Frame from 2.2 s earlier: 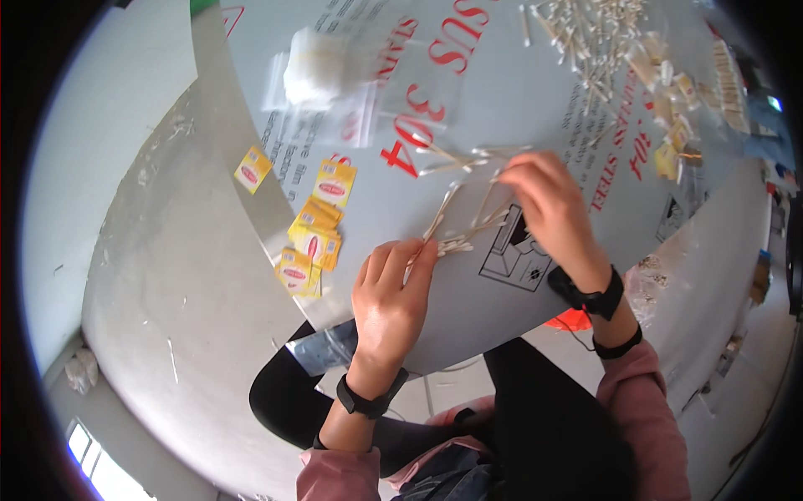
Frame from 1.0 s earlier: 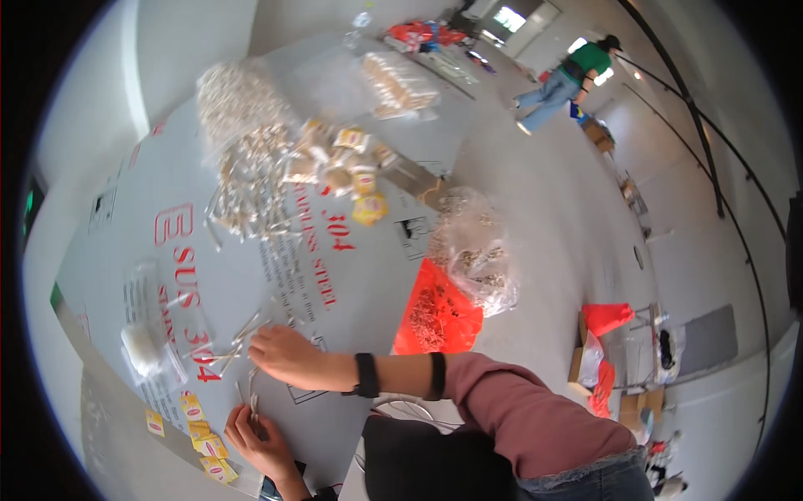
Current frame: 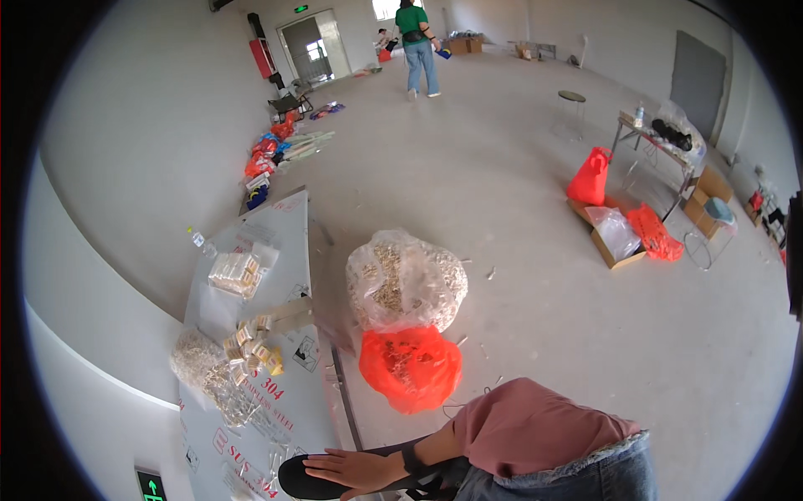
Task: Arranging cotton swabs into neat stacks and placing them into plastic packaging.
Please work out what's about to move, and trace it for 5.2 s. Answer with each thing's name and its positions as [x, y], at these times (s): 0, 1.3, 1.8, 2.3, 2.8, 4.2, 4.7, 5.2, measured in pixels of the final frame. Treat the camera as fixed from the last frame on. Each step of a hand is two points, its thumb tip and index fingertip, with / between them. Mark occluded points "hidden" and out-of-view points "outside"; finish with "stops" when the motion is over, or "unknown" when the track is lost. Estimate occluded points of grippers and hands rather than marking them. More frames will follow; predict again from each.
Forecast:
left hand: outside outside [321, 494]/[303, 493] [323, 500]/[309, 499] [330, 499]/[319, 496] outside outside outside
right hand: [347, 500]/[308, 467] [349, 499]/[311, 476] [348, 499]/[311, 476] [349, 499]/[312, 478] [348, 498]/[311, 478] outside/[324, 493] [299, 453]/[292, 457] [299, 481]/[295, 487]

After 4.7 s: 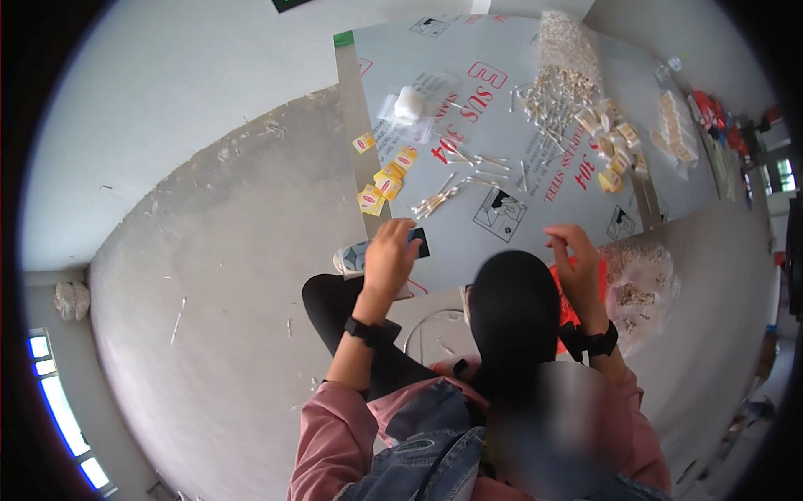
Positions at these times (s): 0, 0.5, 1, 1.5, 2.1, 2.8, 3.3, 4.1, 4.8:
bunch of cotton swabs: [434, 202] [443, 191] [440, 193] [436, 210] [440, 200] [447, 197] [447, 197] [450, 207] [445, 192]
left hand: [416, 242]/[412, 226] [433, 220]/[435, 202] [431, 225]/[436, 206] [475, 245]/[446, 198] [490, 227]/[456, 187] [424, 204]/[434, 182] [435, 223]/[430, 189] [487, 232]/[449, 194] [404, 204]/[384, 196]
right hand: [553, 240]/[548, 228] [465, 192]/[456, 186] [460, 195]/[451, 190] [480, 198]/[470, 187] [494, 169]/[488, 159] [478, 219]/[470, 209] [474, 182]/[469, 177] [489, 191]/[480, 179] [493, 168]/[476, 161]

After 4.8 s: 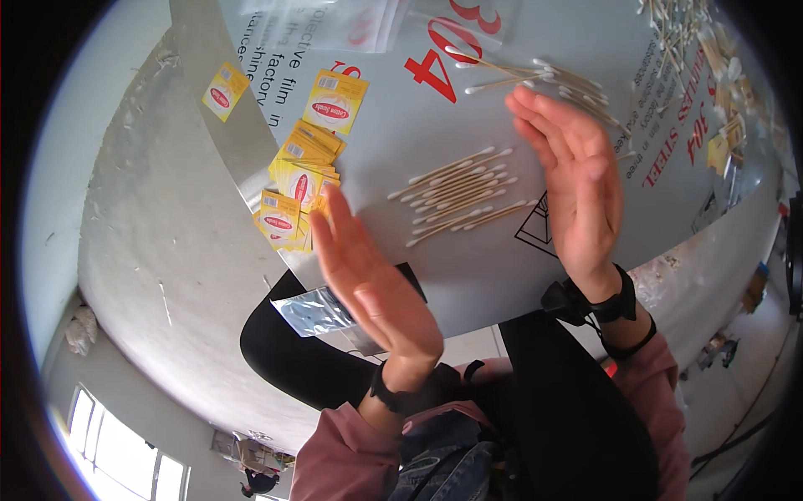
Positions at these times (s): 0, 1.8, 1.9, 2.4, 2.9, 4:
bunch of cotton swabs: [457, 194] [468, 206] [467, 206] [466, 204] [464, 206] hidden
left hand: [353, 291]/[306, 208] [425, 275]/[350, 153] [427, 275]/[352, 152] [523, 257]/[435, 178] [527, 251]/[441, 177] unknown
right hand: [601, 159]/[538, 96] [558, 241]/[480, 145] [557, 242]/[479, 146] [568, 193]/[558, 166] [542, 212]/[523, 220] [536, 209]/[517, 214]

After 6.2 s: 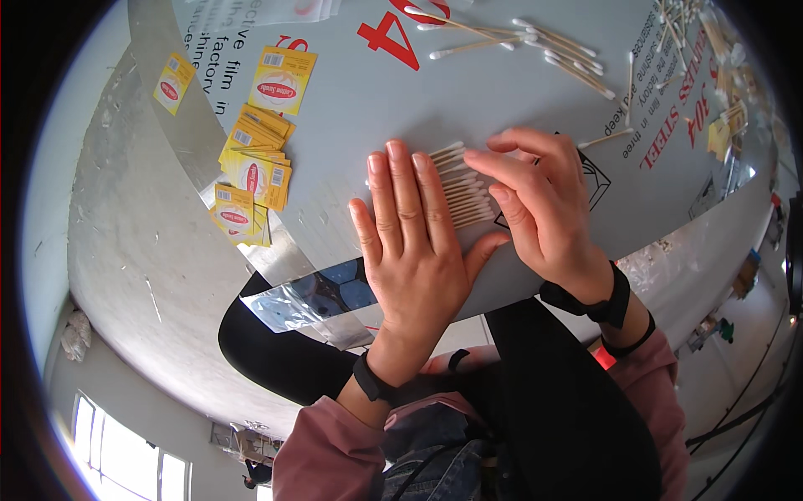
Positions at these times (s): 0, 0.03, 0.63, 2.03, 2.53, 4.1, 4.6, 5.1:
bunch of cotton swabs: [444, 189] [444, 189] [451, 185] [428, 277] [443, 259] [409, 269] [385, 251] [394, 254]
pair of loose cotton swabs: [443, 150] [443, 150] [449, 106] [501, 104] stops
right hand: [491, 183]/[476, 155] [490, 181]/[476, 153] [498, 99]/[509, 106] [533, 237]/[501, 185] [509, 256]/[474, 180] [436, 220]/[437, 179] [375, 187]/[406, 127] [403, 174]/[411, 125]

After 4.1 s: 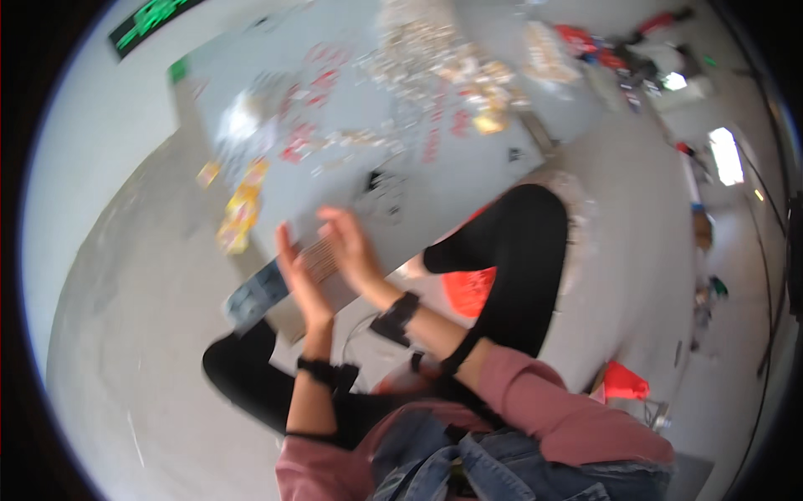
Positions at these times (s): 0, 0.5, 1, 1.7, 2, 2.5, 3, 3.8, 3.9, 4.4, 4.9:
bunch of cotton swabs: [319, 261] [308, 263] [313, 265] [320, 262] [319, 263] [298, 272] [277, 281] [268, 289] [267, 291] [257, 298] [261, 296]
small clear plastic bag: [247, 303] [247, 303] [247, 303] [247, 303] [246, 308] [257, 303] [260, 298] [264, 298] [264, 298] [262, 297] [256, 304]
left hand: [299, 254]/[277, 228] [278, 268]/[275, 231] [303, 258]/[282, 231] [260, 275]/[245, 255] [220, 304]/[205, 286] [280, 314]/[250, 273] [282, 310]/[257, 273] [279, 307]/[257, 273] [280, 307]/[257, 273] [278, 304]/[258, 275] [250, 288]/[230, 270]
right hand: [324, 227]/[322, 214] [298, 235]/[305, 199] [312, 231]/[309, 203] stops

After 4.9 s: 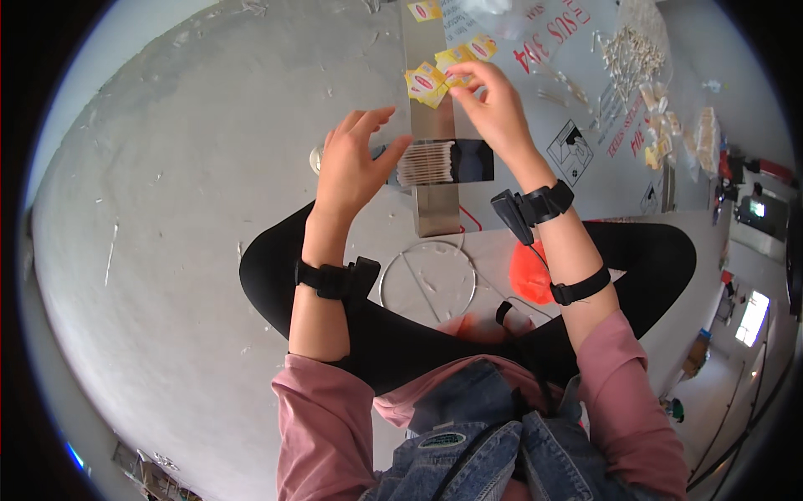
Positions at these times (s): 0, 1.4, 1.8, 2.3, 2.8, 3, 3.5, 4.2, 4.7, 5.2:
yellow label card: [427, 81] [501, 147] [472, 169] [464, 142] [457, 156] [459, 156] [447, 162] [435, 161] stops
left hand: [413, 146]/[398, 113] [411, 137]/[399, 119] [413, 148]/[398, 131] [412, 160]/[403, 140] [410, 163]/[403, 142] [411, 164]/[404, 141] [412, 164]/[404, 140] [383, 148]/[381, 135] [386, 151]/[384, 142] [394, 154]/[389, 143]
right hand: [452, 89]/[449, 69] [505, 142]/[503, 140] [475, 169]/[474, 147] [475, 139]/[472, 129] [469, 150]/[472, 149] [470, 151]/[475, 149] [458, 151]/[459, 149] [447, 148]/[449, 142] [449, 150]/[449, 145] [455, 153]/[456, 146]

